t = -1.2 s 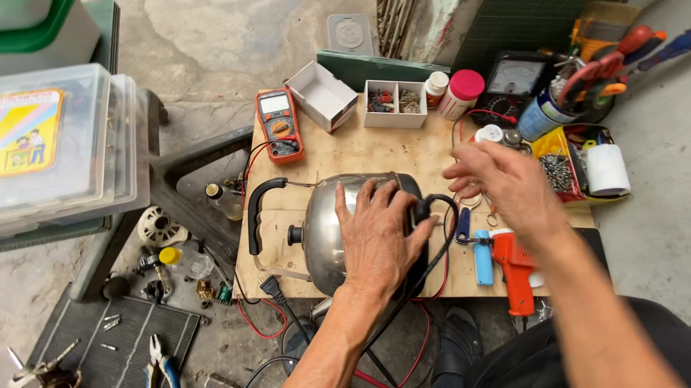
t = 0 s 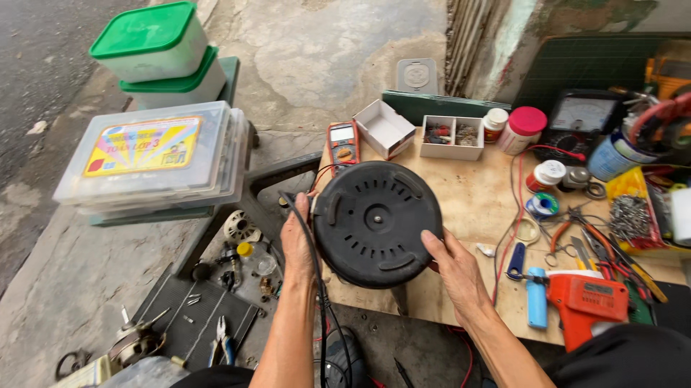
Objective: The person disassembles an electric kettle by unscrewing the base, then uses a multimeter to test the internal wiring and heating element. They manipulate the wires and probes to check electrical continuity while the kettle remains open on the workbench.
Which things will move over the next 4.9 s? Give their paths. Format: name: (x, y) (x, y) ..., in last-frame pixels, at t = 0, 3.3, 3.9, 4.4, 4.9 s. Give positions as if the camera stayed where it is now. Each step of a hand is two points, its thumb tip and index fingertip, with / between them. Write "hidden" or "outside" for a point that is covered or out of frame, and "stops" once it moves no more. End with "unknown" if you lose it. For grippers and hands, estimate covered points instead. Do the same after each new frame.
stainless steel kettle body: (373, 228) (368, 239) (359, 240) stops
yellow and black cordless drill: hidden hidden (537, 241) (531, 237) (515, 218)
black power cord: (318, 275) (265, 332) (247, 310) stops
left hand: (303, 197)/(319, 195) (342, 207)/(312, 202) (336, 212)/(312, 209) stops

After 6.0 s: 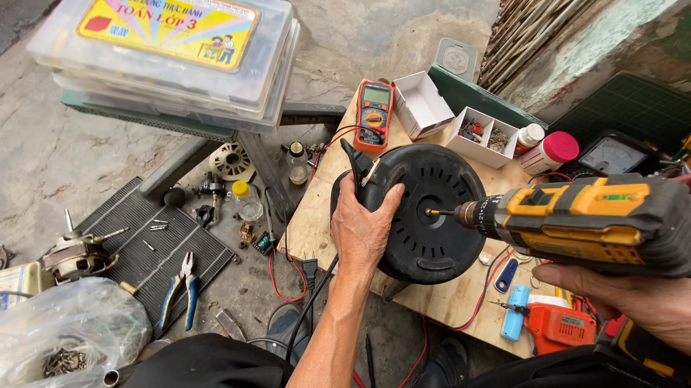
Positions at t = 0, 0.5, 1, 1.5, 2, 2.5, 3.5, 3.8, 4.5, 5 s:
stainless steel kettle body: (408, 223) (415, 220) (418, 224) (422, 224) (437, 220) (443, 214) (447, 214) (442, 213) hidden hidden
black round kettle base cover: (425, 213) (429, 212) (431, 215) (437, 216) (443, 212) (451, 206) (461, 206) (456, 205) (434, 205) (425, 208)
yellow and black cordless drill: (588, 224) (584, 219) (581, 213) (597, 233) (563, 287) (533, 246) (548, 245) stops
small metal screw: (429, 212) (429, 212) (429, 212) hidden hidden hidden (447, 206) (449, 205) (510, 177) (497, 172)
black power cord: (315, 293) (315, 287) (253, 259) stops
left hand: (398, 188)/(355, 173) (401, 186)/(361, 172) (410, 196)/(369, 162) (440, 212)/(437, 208) (445, 207)/(441, 209) (457, 204)/(449, 207) (416, 207)/(411, 175) (411, 200)/(383, 160) (395, 199)/(354, 165) (384, 203)/(348, 182)
right hand: (537, 269)/(523, 230) (535, 262)/(521, 242) (539, 260)/(532, 245) (562, 279)/(552, 272) (547, 284)/(535, 281) (522, 241)/(509, 243) (448, 213)/(449, 204) (454, 204)/(455, 205) (517, 173)/(520, 171) (490, 167)/(474, 174)

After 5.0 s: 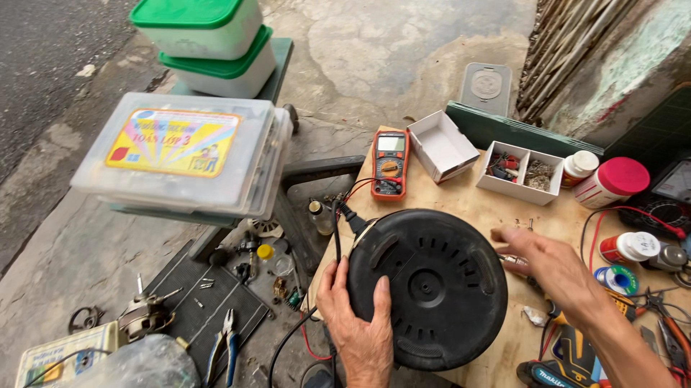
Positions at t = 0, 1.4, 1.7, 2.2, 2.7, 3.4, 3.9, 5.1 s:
stainless steel kettle body: hidden (413, 319) (435, 336) (433, 314) (420, 284) (439, 285) (434, 275) (448, 269)
black round kettle base cover: (426, 288) (400, 326) (407, 305) (391, 273) (346, 243) (318, 276) (319, 278) (339, 263)
left hand: (381, 283)/(344, 262) (325, 334)/(337, 285) (381, 358)/(331, 303) (348, 318)/(335, 287) (330, 302)/(321, 279) (350, 327)/(348, 314) (355, 323)/(349, 305) (411, 305)/(395, 301)
right hand: (504, 232)/(495, 233) (399, 288)/(425, 224) (419, 244)/(432, 195) (512, 315)/(526, 290) (487, 306)/(477, 328) (513, 269)/(517, 280) (500, 262)/(500, 248) (517, 260)/(527, 274)

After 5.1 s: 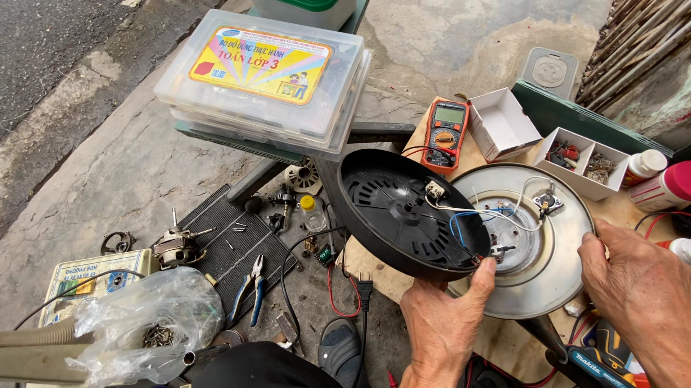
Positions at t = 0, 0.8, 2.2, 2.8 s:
stainless steel kettle body: (520, 239) (522, 241) (487, 254) (493, 261)
black round kettle base cover: (411, 214) (416, 221) (386, 306) (403, 331)
left hand: (489, 265)/(461, 262) (495, 273)/(476, 269) (379, 383)/(354, 346) (376, 376)/(373, 359)
right hand: (595, 242)/(601, 258) (595, 244)/(600, 256) (552, 239)/(542, 213) (557, 246)/(550, 221)

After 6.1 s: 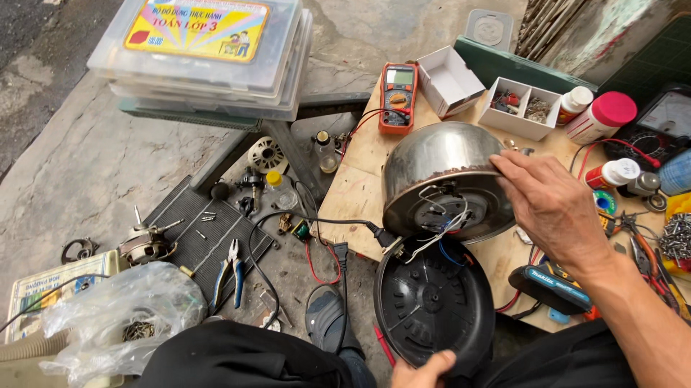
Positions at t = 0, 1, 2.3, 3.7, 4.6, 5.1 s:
stainless steel kettle body: (447, 181) (444, 190) (418, 179) stops
black round kettle base cover: (434, 302) (447, 309) (486, 298) (482, 295) stops
left hand: (451, 354)/(438, 350) (398, 280)/(392, 265) (411, 295)/(404, 296) (425, 317)/(421, 294) stops
right hand: (501, 178)/(494, 157) (509, 223)/(493, 197) (541, 257)/(546, 239) (522, 260)/(535, 236) stops

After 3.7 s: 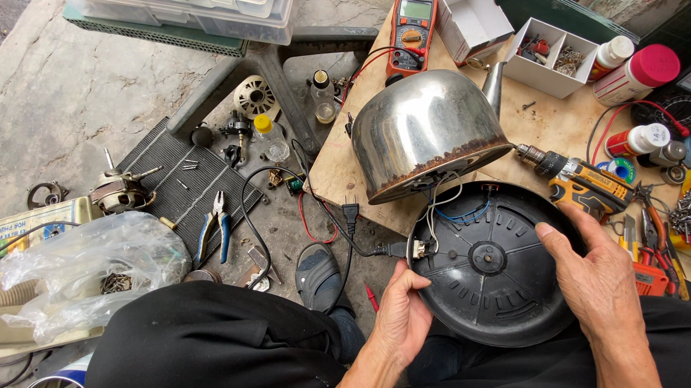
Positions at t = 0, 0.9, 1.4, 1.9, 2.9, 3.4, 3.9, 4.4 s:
black round kettle base cover: (492, 263) (491, 261) (490, 259) (491, 256) (493, 247) (495, 246) (496, 249) (490, 250)
left hand: (427, 283)/(423, 258) (426, 284)/(421, 256) (426, 283)/(422, 256) (424, 278)/(421, 255) (410, 261)/(419, 259) (409, 260)/(415, 261) (421, 271)/(422, 258) (422, 275)/(421, 255)
right hand: (543, 229)/(559, 202) (538, 228)/(555, 203) (539, 226)/(556, 203) (550, 220)/(562, 197) (607, 208)/(581, 193) (628, 213)/(582, 194) (610, 204)/(569, 201) (584, 206)/(555, 204)

